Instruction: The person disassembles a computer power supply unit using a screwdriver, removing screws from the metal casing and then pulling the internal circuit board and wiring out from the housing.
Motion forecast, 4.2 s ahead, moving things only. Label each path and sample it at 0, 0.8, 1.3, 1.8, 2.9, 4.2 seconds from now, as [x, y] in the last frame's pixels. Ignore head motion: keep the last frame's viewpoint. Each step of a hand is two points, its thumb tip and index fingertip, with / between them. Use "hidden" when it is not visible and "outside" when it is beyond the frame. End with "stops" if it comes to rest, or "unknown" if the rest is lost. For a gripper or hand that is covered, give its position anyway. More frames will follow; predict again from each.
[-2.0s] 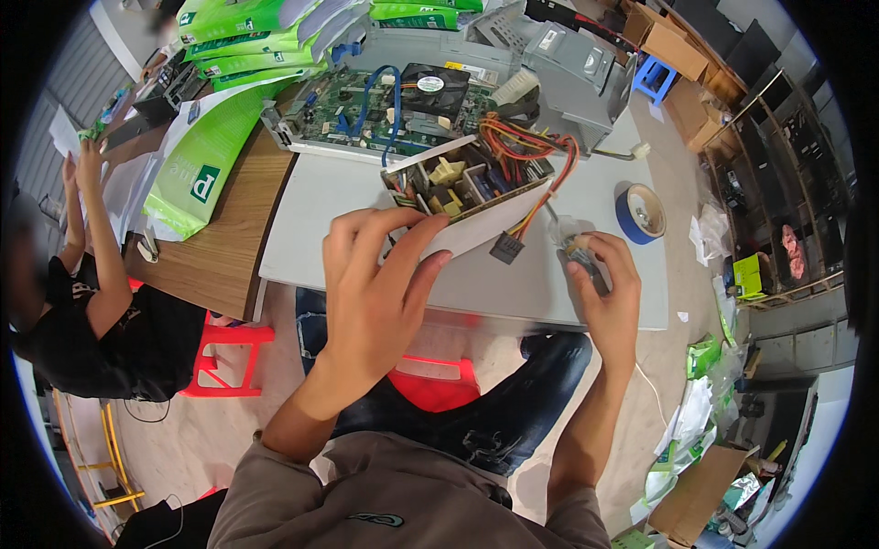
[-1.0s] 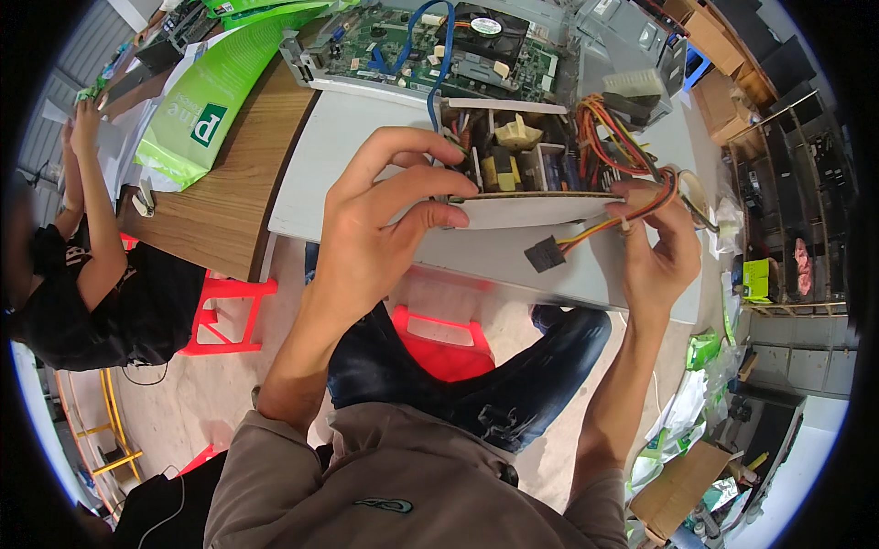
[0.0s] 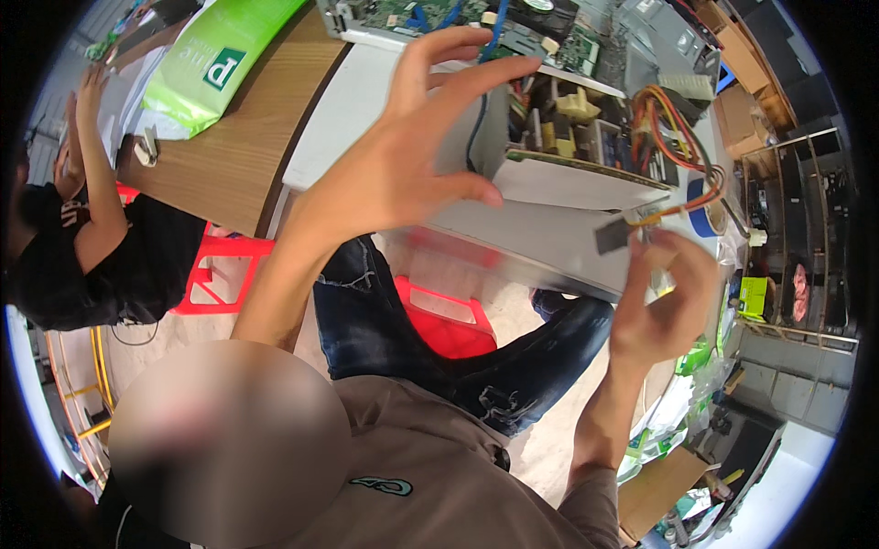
open power supply unit with circuit board and wires: [577, 137] [555, 134] [566, 135] [553, 137] [556, 137] [566, 146]
white insulating sheet: [577, 185] [574, 173] [592, 156] [587, 148] [592, 142] [597, 143]
left hand: [487, 186]/[526, 74] [514, 202]/[518, 41] [546, 207]/[541, 30] [552, 236]/[537, 39] [557, 240]/[522, 43] [554, 224]/[526, 49]
right hand: [628, 243]/[640, 234] [556, 193]/[541, 171] [584, 195]/[580, 148] [593, 191]/[588, 118] [599, 174]/[608, 140] [585, 75]/[640, 63]

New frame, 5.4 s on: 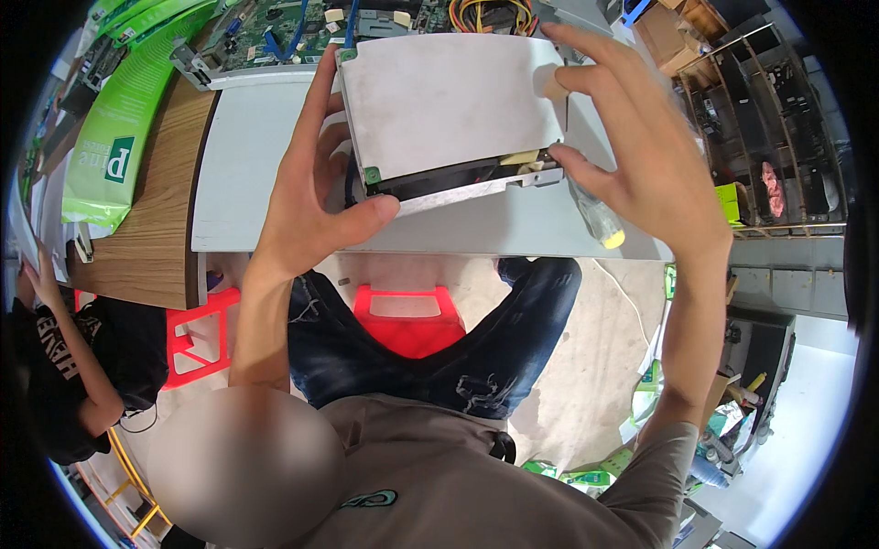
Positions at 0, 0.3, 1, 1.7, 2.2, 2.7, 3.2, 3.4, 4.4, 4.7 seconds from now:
open power supply unit with circuit board and wires: [456, 121] [454, 117] [454, 119] [480, 142] [485, 180] [479, 158] [494, 161] [497, 170] [508, 162] [512, 161]
white insulating sheet: [453, 102] [451, 97] [460, 104] [509, 194] [520, 240] [512, 209] [526, 218] [532, 225] [551, 232] [556, 225]
left hand: [395, 204]/[328, 55] [396, 201]/[328, 55] [413, 210]/[339, 62] [408, 253]/[379, 111] [425, 267]/[404, 142] [411, 260]/[382, 101] [412, 254]/[401, 107] [410, 249]/[402, 110] [426, 239]/[428, 110] [425, 238]/[426, 102]
right hand: [578, 145]/[568, 89] [576, 138]/[569, 97] [582, 149]/[584, 103] [566, 184]/[602, 196] [594, 219]/[597, 214] [578, 192]/[587, 199] [579, 212]/[595, 157] [580, 211]/[597, 173] [611, 208]/[622, 168] [614, 203]/[619, 175]

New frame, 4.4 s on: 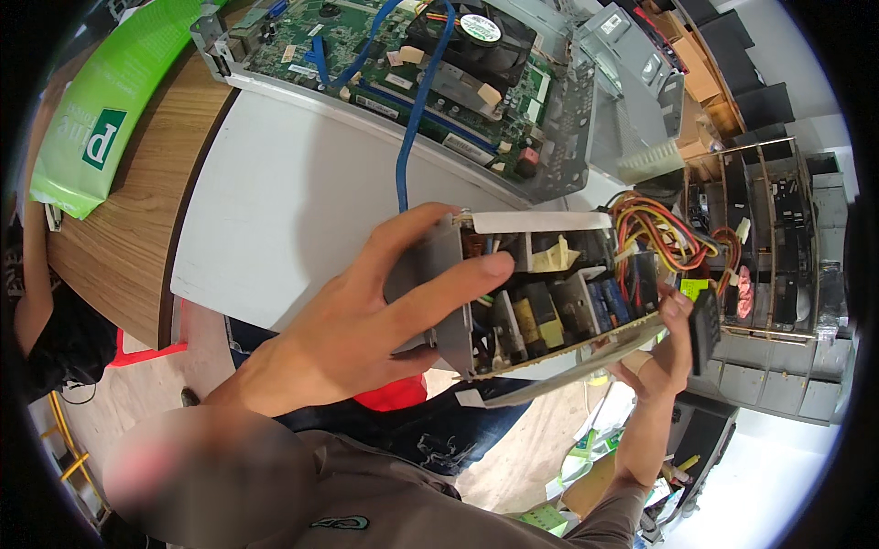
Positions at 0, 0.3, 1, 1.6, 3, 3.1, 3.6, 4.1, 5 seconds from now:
open power supply unit with circuit board and wires: [543, 295] [546, 295] [540, 284] [547, 311] [540, 329] [545, 338] [534, 335] [543, 277] [512, 248]
white insulating sheet: [563, 377] [569, 372] [573, 347] [579, 378] [552, 395] [552, 402] [558, 410] [563, 336] [548, 161]
left hand: [444, 357]/[510, 265] [442, 354]/[512, 259] [445, 360]/[515, 250] [440, 367]/[512, 292] [432, 365]/[486, 299] [425, 366]/[480, 310] [423, 348]/[467, 244] [426, 335]/[431, 178] [382, 283]/[382, 149]
right hand: [611, 340]/[637, 318] [615, 336]/[632, 322] [586, 327]/[621, 316] [609, 343]/[630, 341] [605, 377]/[629, 383] [600, 387]/[638, 399] [599, 380]/[611, 383] [605, 335]/[635, 314] [616, 272]/[671, 158]

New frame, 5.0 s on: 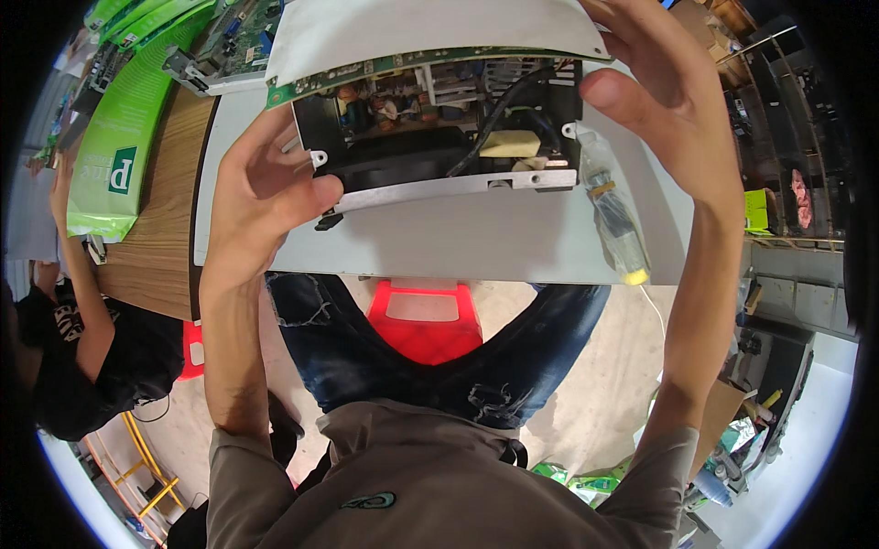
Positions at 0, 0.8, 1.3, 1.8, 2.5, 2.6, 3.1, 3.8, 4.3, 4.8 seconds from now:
open power supply unit with circuit board and wires: [439, 117] [431, 128] [434, 122] [427, 108] [433, 110] [432, 113] [438, 104] [452, 81] [432, 167] [434, 141]
white insulating sheet: [433, 25] [478, 49] [523, 21] [496, 7] [431, 15] [422, 18] [386, 31] [488, 24] [459, 192] [473, 273]
left hand: [335, 190]/[321, 88] [361, 202]/[322, 90] [336, 188]/[329, 105] [339, 163]/[341, 92] [326, 155]/[329, 94] [322, 153]/[325, 96] [313, 160]/[317, 104] [377, 163]/[330, 61] [347, 199]/[340, 92] [327, 163]/[333, 94]
right hand: [572, 109]/outside [580, 113]/[572, 79] [578, 131]/[567, 89] [581, 157]/[574, 124] [551, 148]/[536, 112] [548, 151]/[533, 109] [541, 151]/[529, 108] [563, 139]/[553, 98] [553, 179]/[544, 134] [534, 204]/[540, 164]

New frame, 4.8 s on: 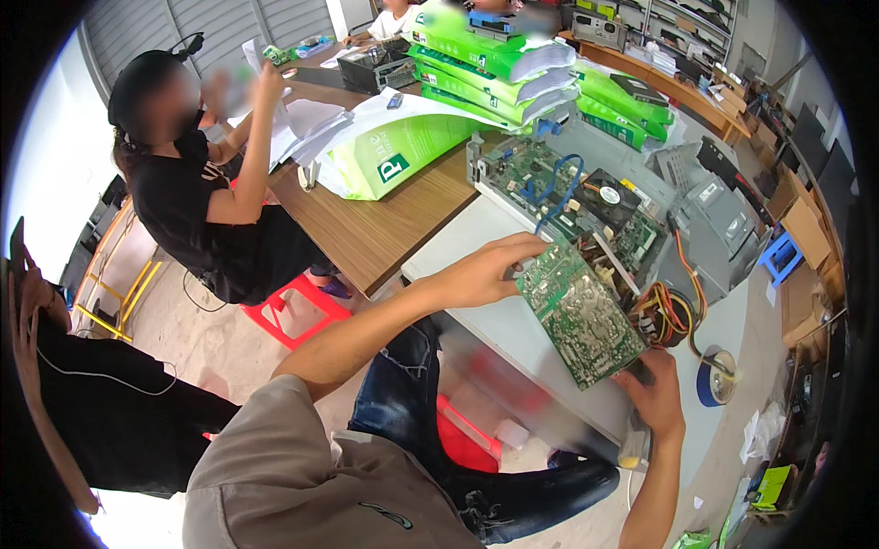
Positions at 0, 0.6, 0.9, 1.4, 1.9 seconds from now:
left hand: [526, 285]/[554, 253] [485, 289]/[504, 273] [472, 280]/[492, 271] [461, 271]/[479, 267] [553, 481]/[575, 486]
right hand: [609, 378]/[625, 358] [636, 380]/[647, 363] [686, 459]/[688, 439] [616, 500]/[614, 486] [530, 467]/[532, 460]

